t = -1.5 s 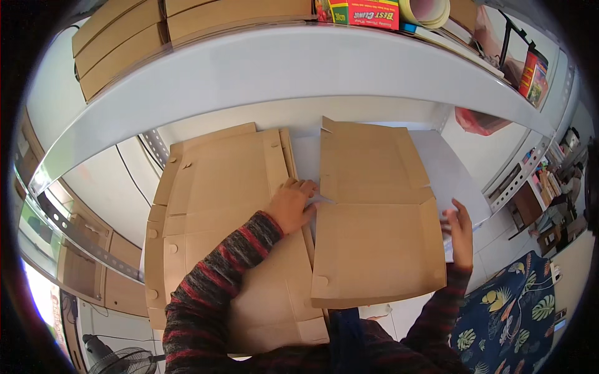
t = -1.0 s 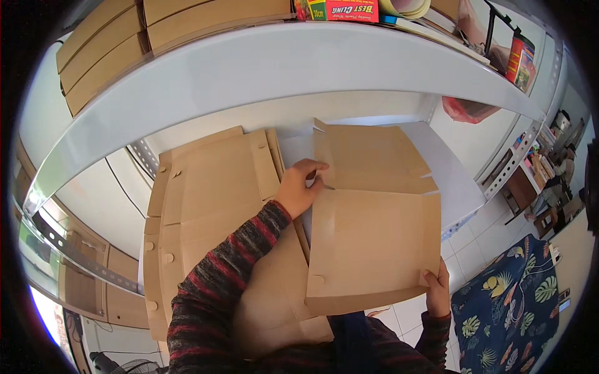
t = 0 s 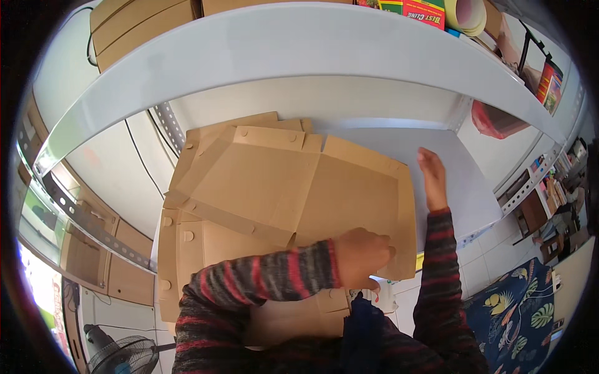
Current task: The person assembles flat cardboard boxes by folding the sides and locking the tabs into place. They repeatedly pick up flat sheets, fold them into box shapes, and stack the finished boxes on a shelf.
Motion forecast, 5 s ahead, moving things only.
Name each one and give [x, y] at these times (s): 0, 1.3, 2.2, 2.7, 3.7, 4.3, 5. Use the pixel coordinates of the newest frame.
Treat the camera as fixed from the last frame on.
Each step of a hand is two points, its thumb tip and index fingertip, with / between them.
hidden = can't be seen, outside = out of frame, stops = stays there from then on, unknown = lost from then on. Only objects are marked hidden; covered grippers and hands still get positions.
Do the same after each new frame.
brown cardboard folding box: [304, 194] [301, 186] [300, 185] [301, 186] [299, 185] [322, 173] [338, 170]
left hand: [373, 284]/[382, 259] [377, 235]/[379, 231] [377, 240]/[381, 237] [371, 249]/[381, 246] [375, 240]/[374, 236] [343, 229]/[342, 215] [323, 212]/[323, 196]
right hand: [421, 155]/[417, 153] [374, 269]/[381, 262] [388, 251]/[390, 255] [392, 248]/[394, 251] [391, 239]/[388, 241] [428, 219]/[429, 215] [345, 247]/[345, 237]

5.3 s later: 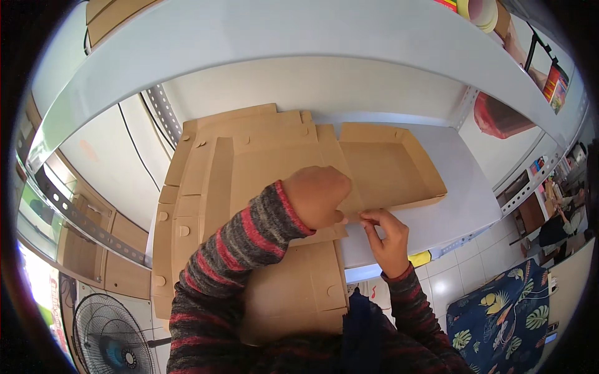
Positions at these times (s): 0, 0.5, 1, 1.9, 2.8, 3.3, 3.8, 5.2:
brown cardboard folding box: [335, 163] [337, 167] [339, 153] [301, 152] [306, 158] [304, 157] [303, 155] [365, 155]
left hand: [338, 218]/[337, 199] [366, 227]/[364, 215] [341, 191]/[346, 188] [292, 202]/[293, 195] [294, 215]/[294, 204] [291, 217]/[290, 206] [299, 210]/[291, 204] [262, 166]/[265, 143]
right hand: [366, 223]/[368, 217] [402, 220]/[411, 202] [413, 185]/[419, 174] [317, 229]/[318, 222] [315, 227]/[321, 227] [313, 213]/[317, 214] [314, 208]/[315, 205] [454, 169]/[456, 159]

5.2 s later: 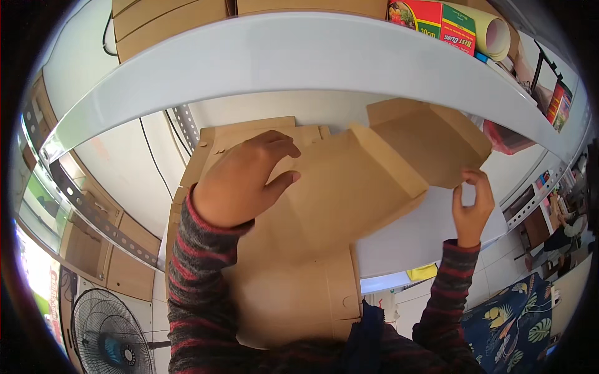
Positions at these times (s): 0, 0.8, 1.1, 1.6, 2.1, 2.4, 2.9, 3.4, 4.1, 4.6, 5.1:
brown cardboard folding box: [382, 170] [402, 194] [425, 183] [341, 209] [334, 206] [331, 212] [357, 202] [312, 201] [302, 203] [302, 200] [312, 191]
left hand: [290, 177]/[293, 156] [338, 205]/[346, 193] [372, 264]/[383, 233] [357, 326]/[383, 308] [239, 170]/[261, 169] [247, 202]/[252, 192] [264, 256]/[261, 240] [317, 287]/[335, 252] [305, 281]/[316, 257] [303, 268]/[302, 260] [318, 243]/[315, 240]
right hand: [464, 185]/[466, 175] [450, 186]/[448, 182] [456, 182]/[450, 181] [393, 140]/[377, 135] [441, 242]/[461, 219] [403, 289]/[444, 253] [449, 185]/[442, 163] [406, 171]/[401, 166] [430, 239]/[434, 229] [349, 260]/[346, 253] [362, 241]/[362, 237]

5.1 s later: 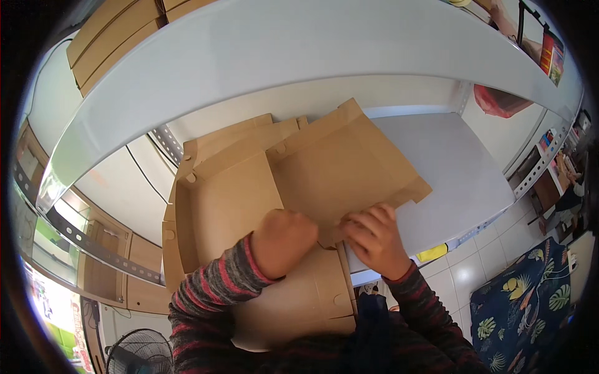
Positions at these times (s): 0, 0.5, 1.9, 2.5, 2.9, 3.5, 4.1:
brown cardboard folding box: [290, 190] [290, 182] [308, 193] [309, 194] [308, 195] [311, 194] [311, 199]
left hand: [303, 242]/[300, 239] [289, 224]/[290, 221] [318, 241]/[314, 240] [319, 243]/[323, 239] [324, 255]/[331, 245] [326, 250]/[325, 240] [312, 250]/[307, 250]
right hand: [351, 234]/[349, 230] [348, 238]/[347, 235] [342, 252]/[348, 260] [343, 249]/[342, 249] [345, 251]/[341, 252] [339, 250]/[345, 244] [330, 256]/[337, 253]

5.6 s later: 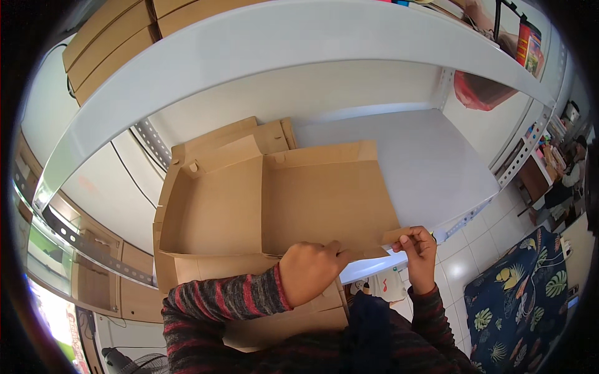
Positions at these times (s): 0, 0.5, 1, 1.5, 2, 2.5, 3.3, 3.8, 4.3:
brown cardboard folding box: [276, 206] [275, 204] [267, 198] [266, 199] [267, 200] [264, 203] [270, 209] [332, 191] [346, 167]
left hand: [330, 265]/[338, 257] [360, 249]/[358, 237] [358, 233]/[356, 229] [358, 232]/[355, 229] [357, 237]/[359, 228] [354, 245]/[358, 233] [345, 277]/[346, 273] [357, 287]/[354, 286] [255, 178]/[274, 171]
right hand: [401, 237]/[403, 235] [387, 242]/[385, 235] [371, 246]/[374, 248] [367, 249]/[369, 254] [369, 245]/[375, 249] [371, 242]/[376, 236] [357, 174]/[361, 162] [430, 196]/[435, 198] [406, 262]/[398, 236]

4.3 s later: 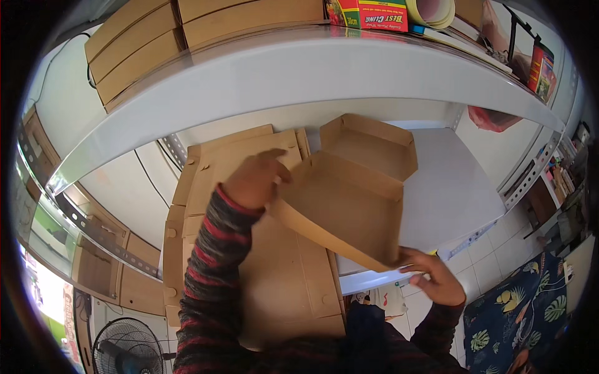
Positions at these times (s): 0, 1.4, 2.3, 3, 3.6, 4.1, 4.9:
left hand: [268, 186]/[287, 181] [318, 215]/[303, 216] [325, 240]/[308, 236] [323, 252]/[328, 233] [325, 252]/[334, 236] [327, 257]/[331, 236] [328, 244]/[317, 241]
right hand: [405, 278]/[400, 252] [372, 222]/[379, 224] [342, 247]/[344, 243] [344, 245]/[347, 247] [345, 243]/[348, 246] [340, 244]/[344, 235] [334, 244]/[339, 241]

